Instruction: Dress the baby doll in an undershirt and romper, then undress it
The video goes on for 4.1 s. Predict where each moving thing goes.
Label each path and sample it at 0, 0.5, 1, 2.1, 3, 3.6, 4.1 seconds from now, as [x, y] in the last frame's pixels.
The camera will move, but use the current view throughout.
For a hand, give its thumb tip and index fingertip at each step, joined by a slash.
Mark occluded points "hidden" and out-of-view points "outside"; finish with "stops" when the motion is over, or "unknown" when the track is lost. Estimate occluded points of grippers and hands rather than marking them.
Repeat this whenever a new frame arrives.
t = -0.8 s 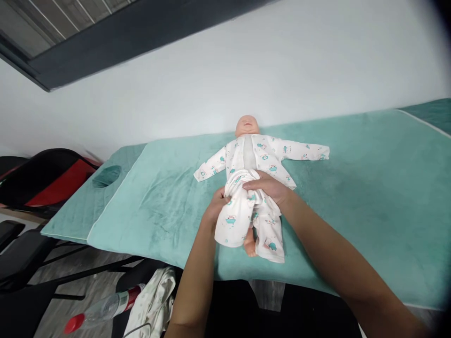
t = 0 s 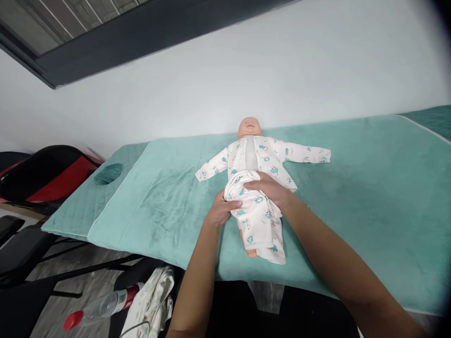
white printed baby pants: [254, 214] [253, 222] [255, 214] [253, 228] [254, 250] [256, 242] [254, 224]
baby doll: [252, 173] [254, 177] [252, 174] [252, 180] [252, 184] [254, 184] [252, 177]
left hand: [243, 205]/[242, 188] [224, 189]/[233, 188] [246, 210]/[242, 195] [238, 218]/[235, 205] [242, 268]/[230, 251] [241, 253]/[237, 238] [223, 179]/[227, 190]
right hand: [244, 187]/[239, 184] [243, 219]/[227, 201] [242, 192]/[235, 190] [246, 222]/[233, 210] [250, 246]/[239, 237] [256, 243]/[238, 230] [256, 192]/[246, 183]

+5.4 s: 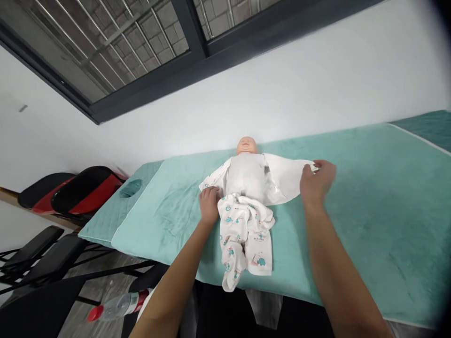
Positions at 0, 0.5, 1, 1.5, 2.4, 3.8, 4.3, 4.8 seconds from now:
white printed baby pants: [245, 235] [245, 235] [242, 237] [244, 229] [249, 222] [248, 217] [246, 217] [248, 209]
white printed baby shirt: [266, 177] [267, 173] [247, 174] stops
left hand: [218, 196]/[218, 190] [227, 176]/[227, 169] [226, 192]/[229, 190] [231, 196]/[235, 192] [231, 173]/[232, 175] [230, 184]/[225, 183] [225, 177]/[225, 171] [224, 164]/[226, 167]
right hand: [310, 166]/[314, 162] [257, 183]/[260, 189] [240, 225]/[244, 216] [246, 180]/[243, 180] [254, 166]/[256, 165] [258, 178]/[266, 176] [258, 174]/[260, 168] [257, 157]/[260, 162]

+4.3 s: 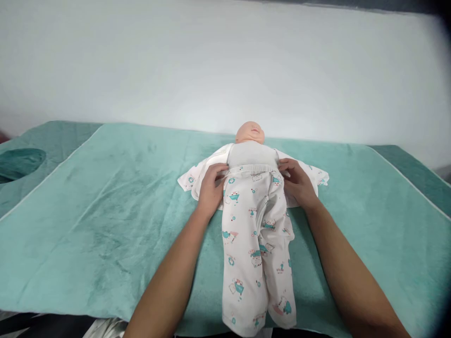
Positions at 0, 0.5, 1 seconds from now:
white printed baby pants: [257, 238] [257, 226] [255, 225]
left hand: [228, 178]/[230, 169] [228, 157]/[228, 162] [227, 164]/[229, 165]
right hand: [279, 181]/[281, 173] [274, 157]/[275, 164] [271, 165]/[274, 166]

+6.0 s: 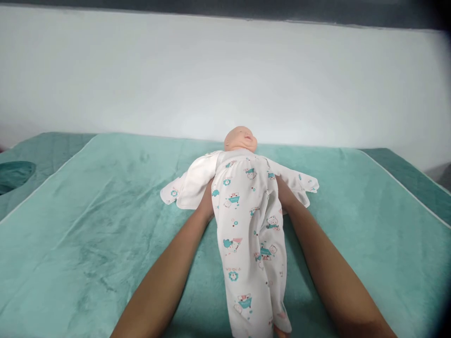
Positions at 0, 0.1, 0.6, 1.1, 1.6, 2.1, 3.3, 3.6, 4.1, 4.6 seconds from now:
white printed baby pants: [252, 238] [251, 238] [248, 234] [243, 235] [240, 242] [247, 259] [243, 248] [245, 242] [246, 254] [247, 240]
baby doll: [245, 192] [244, 193] [242, 194] [242, 194] [242, 194] [240, 203] [241, 207] [244, 210] [244, 214] [244, 201]
left hand: [231, 178]/[232, 172] [227, 184]/[231, 182] [215, 172]/[219, 169] [211, 172]/[212, 172] [205, 191]/[210, 188] [243, 332]/[240, 304] [232, 334]/[232, 315] outside/[221, 323] [196, 263]/[201, 249] [226, 215]/[229, 205]
right hand: [262, 183]/[256, 184] [263, 183]/[258, 184] [261, 163]/[258, 162] [234, 156]/[238, 158] [262, 297]/[261, 281] outside outside/[261, 319] [285, 337]/[269, 333] [292, 294]/[275, 284] [259, 209]/[252, 204]

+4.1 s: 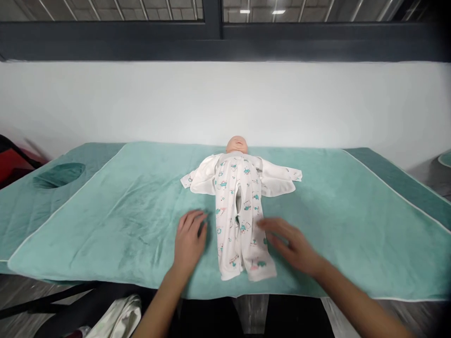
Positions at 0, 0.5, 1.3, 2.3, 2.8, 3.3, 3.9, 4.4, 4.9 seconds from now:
white printed baby pants: [240, 212] [242, 210] [245, 210] [246, 228] stops
white printed baby shirt: [240, 176] [240, 176] [240, 176] [242, 182] [238, 182] [240, 183] [244, 181] [242, 185] [239, 187]
left hand: [205, 225]/[209, 216] [227, 196]/[229, 190] [227, 205]/[229, 203] [197, 193]/[196, 194] [198, 194]/[193, 189] [205, 181]/[203, 185] [251, 207]/[254, 204] [233, 156]/[233, 155] [231, 148]/[232, 153]
right hand: [271, 236]/[259, 228] [252, 192]/[248, 189] [263, 198]/[256, 196] [282, 171]/[284, 176] [268, 161]/[264, 165] [253, 172]/[248, 163] [254, 172]/[249, 164] [248, 169]/[247, 166] [240, 154]/[242, 158]

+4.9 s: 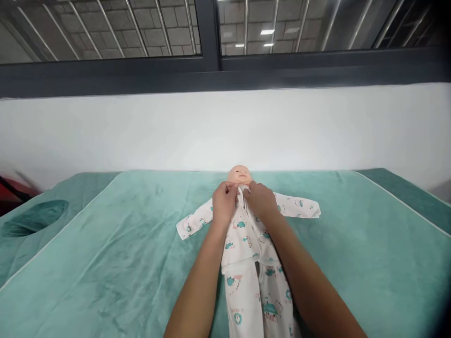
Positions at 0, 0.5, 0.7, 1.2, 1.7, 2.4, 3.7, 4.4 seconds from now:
left hand: [237, 185]/[238, 189] [240, 189]/[241, 188] [241, 189]/[243, 188] [243, 190]/[245, 188] [242, 189]/[243, 189] [247, 189]/[244, 189] stops
right hand: [247, 190]/[249, 193] [250, 184]/[246, 187] [248, 186]/[246, 189] [249, 187]/[247, 191] [249, 190]/[246, 191] [249, 189]/[245, 188] [247, 199]/[241, 189] [250, 190]/[245, 188]

